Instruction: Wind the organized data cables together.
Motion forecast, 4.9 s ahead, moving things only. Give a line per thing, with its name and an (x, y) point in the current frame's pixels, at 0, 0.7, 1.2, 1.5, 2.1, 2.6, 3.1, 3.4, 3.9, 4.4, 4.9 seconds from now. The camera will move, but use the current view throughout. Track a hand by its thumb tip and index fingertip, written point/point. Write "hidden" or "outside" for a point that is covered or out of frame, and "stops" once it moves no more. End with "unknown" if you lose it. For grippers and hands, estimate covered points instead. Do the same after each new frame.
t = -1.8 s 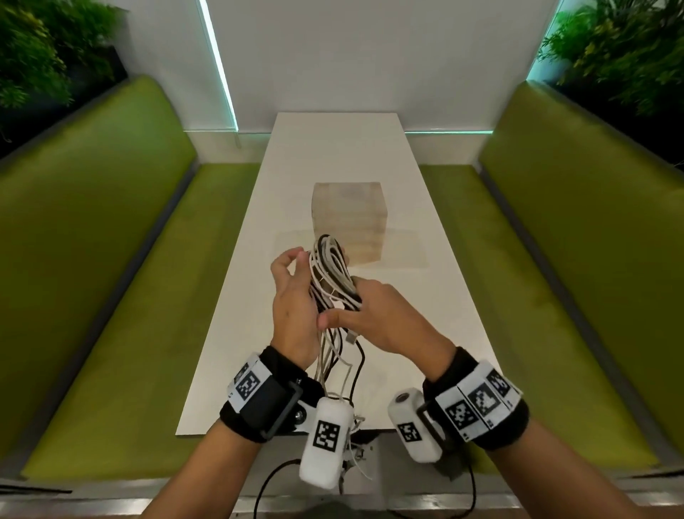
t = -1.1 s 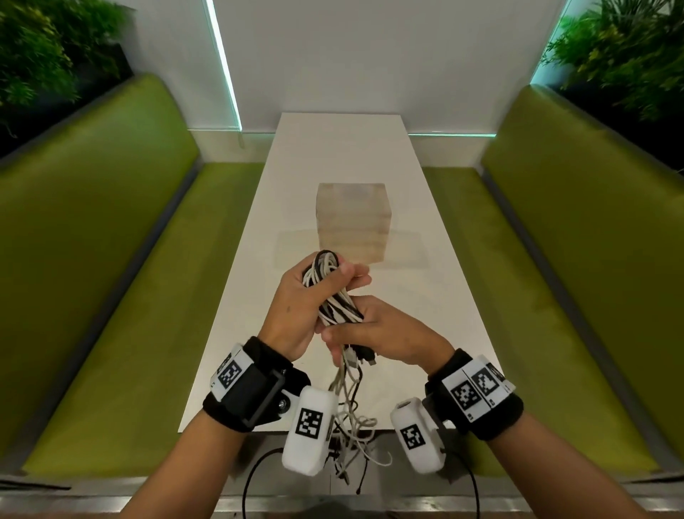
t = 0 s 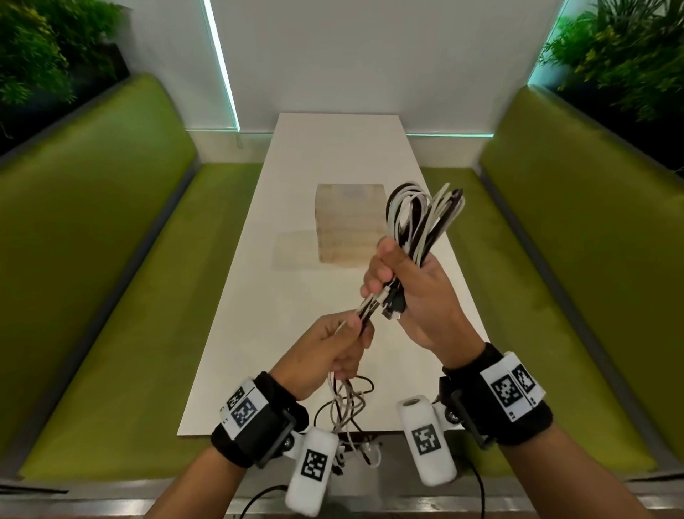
bundle of black and white data cables: (411, 241) (379, 274) (370, 347) (364, 365) (376, 337) (399, 231) (345, 280) (342, 285) (340, 303) (362, 288) (411, 244)
left hand: (361, 310)/(366, 345) (358, 299)/(351, 333) (325, 290)/(388, 351) (385, 376)/(389, 362) (380, 345)/(397, 341) (355, 283)/(368, 302) (294, 247)/(338, 241) (365, 273)/(338, 250) (362, 284)/(359, 266) (369, 316)/(342, 246) (371, 318)/(367, 347)
right hand: (381, 241)/(380, 258) (377, 308)/(393, 299) (385, 338)/(392, 337) (379, 351)/(367, 346) (386, 343)/(393, 326) (395, 261)/(416, 260) (322, 319)/(336, 308) (330, 314)/(337, 316) (326, 342)/(326, 343) (331, 307)/(333, 314) (374, 250)/(375, 276)

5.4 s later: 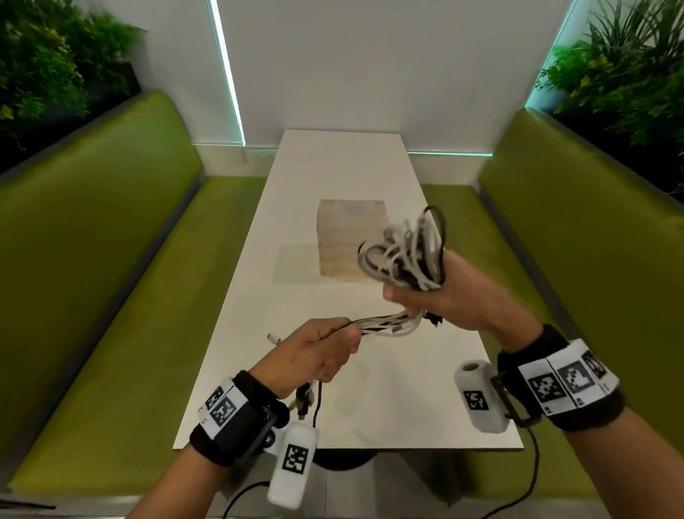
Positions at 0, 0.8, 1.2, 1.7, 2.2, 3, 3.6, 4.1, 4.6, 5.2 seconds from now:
bundle of black and white data cables: (408, 264) (373, 366) (370, 361) (392, 272) (353, 295) (347, 296) (358, 302) (341, 303) (348, 309) (404, 274)
left hand: (361, 325)/(351, 351) (404, 376)/(401, 370) (400, 355)/(392, 362) (356, 318)/(364, 336) (316, 273)/(318, 256) (385, 311)/(319, 251) (367, 284)/(310, 254) (367, 292)/(348, 256) (370, 295)/(354, 254) (346, 318)/(355, 326)
right hand: (381, 292)/(398, 296) (395, 338)/(395, 337) (386, 346)/(391, 342) (395, 284)/(396, 274) (335, 311)/(338, 319) (341, 336)/(345, 335) (334, 326)/(339, 323) (318, 339)/(316, 322) (328, 338)/(328, 324) (379, 304)/(385, 294)

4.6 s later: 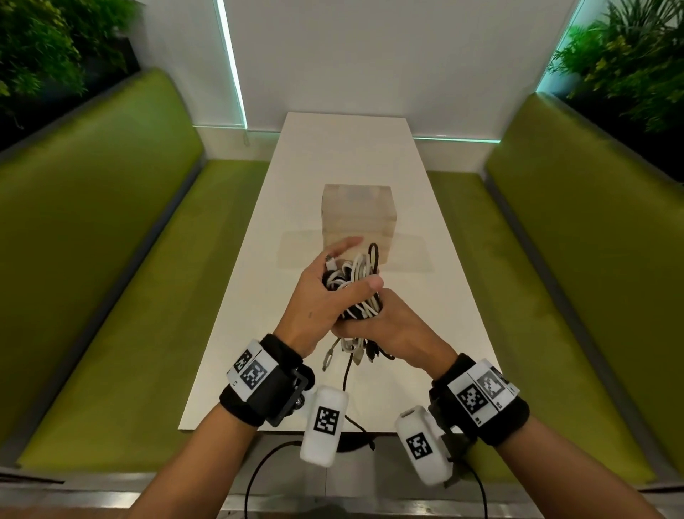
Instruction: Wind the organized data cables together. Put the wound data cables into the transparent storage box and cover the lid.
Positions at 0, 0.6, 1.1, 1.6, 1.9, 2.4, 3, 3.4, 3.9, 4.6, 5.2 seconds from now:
bundle of black and white data cables: (356, 294) (412, 260) (411, 270) (383, 279) (366, 280) (380, 283) (385, 289) (365, 282) (344, 277) (270, 266) (304, 296)
transparent storage box with drawers: (359, 222) (359, 222) (359, 222) (359, 222) (359, 222) (359, 222) (359, 222) (359, 222) (359, 222) (358, 213) (348, 275)
left hand: (379, 280)/(362, 239) (352, 304)/(361, 312) (351, 279)/(362, 288) (337, 251)/(362, 245) (391, 272)/(379, 262) (394, 284)/(373, 262) (358, 298)/(356, 279) (400, 283)/(355, 255) (368, 278)/(359, 271) (283, 253)/(273, 253) (323, 281)/(313, 283)
right hand: (335, 324)/(334, 310) (387, 290)/(393, 280) (393, 301)/(398, 292) (363, 303)/(367, 300) (358, 315)/(347, 300) (362, 297)/(363, 308) (370, 321)/(372, 315) (361, 303)/(355, 310) (336, 308)/(334, 281) (317, 235)/(328, 213) (380, 298)/(372, 275)

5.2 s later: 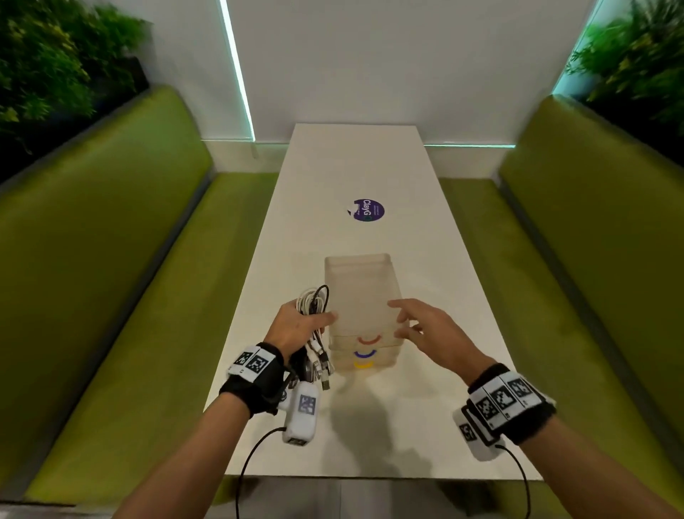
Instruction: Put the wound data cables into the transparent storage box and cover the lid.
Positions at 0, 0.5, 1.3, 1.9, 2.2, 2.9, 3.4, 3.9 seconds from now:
bundle of black and white data cables: (315, 332) (320, 336) (319, 335) (339, 360) (361, 373) (368, 395) (352, 381) (364, 396)
clear drawer with yellow handle: (364, 360) (367, 367) (367, 416) (368, 423) stops
left hand: (335, 314)/(325, 316) (340, 324)/(334, 320) (340, 324)/(332, 326) (364, 340)/(354, 323) (343, 359)/(349, 305) (376, 350)/(375, 303) (354, 342)/(372, 310) (356, 340)/(372, 309)
right hand: (397, 331)/(388, 306) (376, 398)/(363, 369) (375, 443)/(364, 438) (314, 393)/(330, 315) (333, 409)/(328, 341) (378, 424)/(387, 404) (370, 386)/(375, 385) (356, 408)/(384, 373)

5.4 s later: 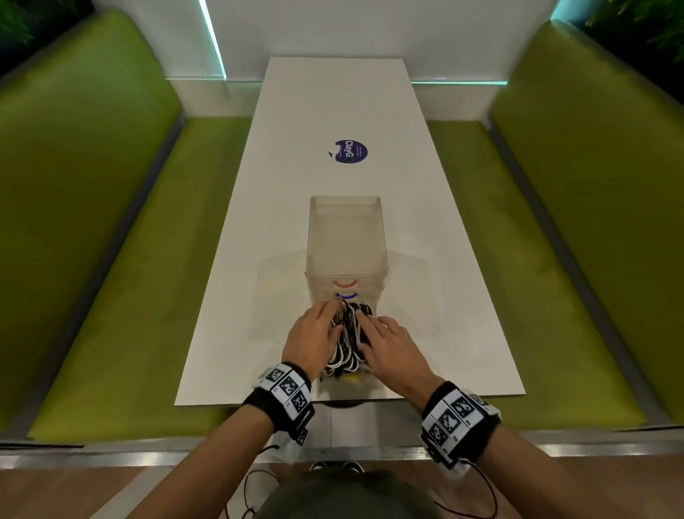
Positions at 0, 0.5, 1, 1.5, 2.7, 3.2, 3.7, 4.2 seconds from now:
bundle of black and white data cables: (348, 338) (344, 333) (343, 329) (339, 330) (338, 324) (341, 316) (336, 310) (337, 305)
clear drawer with yellow handle: (348, 348) (348, 348) (348, 348) (348, 348) (344, 333) (343, 326) (340, 317) (339, 309)
left hand: (339, 327)/(340, 303) (343, 337)/(351, 307) (346, 355)/(347, 309) (332, 351)/(341, 312) (338, 273)/(347, 236) (337, 272)/(349, 237) (343, 271)/(348, 236) (343, 272)/(348, 237)
right hand: (362, 346)/(362, 322) (331, 349)/(354, 320) (322, 366)/(347, 313) (324, 357)/(349, 312) (341, 336)/(344, 316) (327, 339)/(338, 329) (361, 347)/(341, 314) (343, 321)/(334, 321)

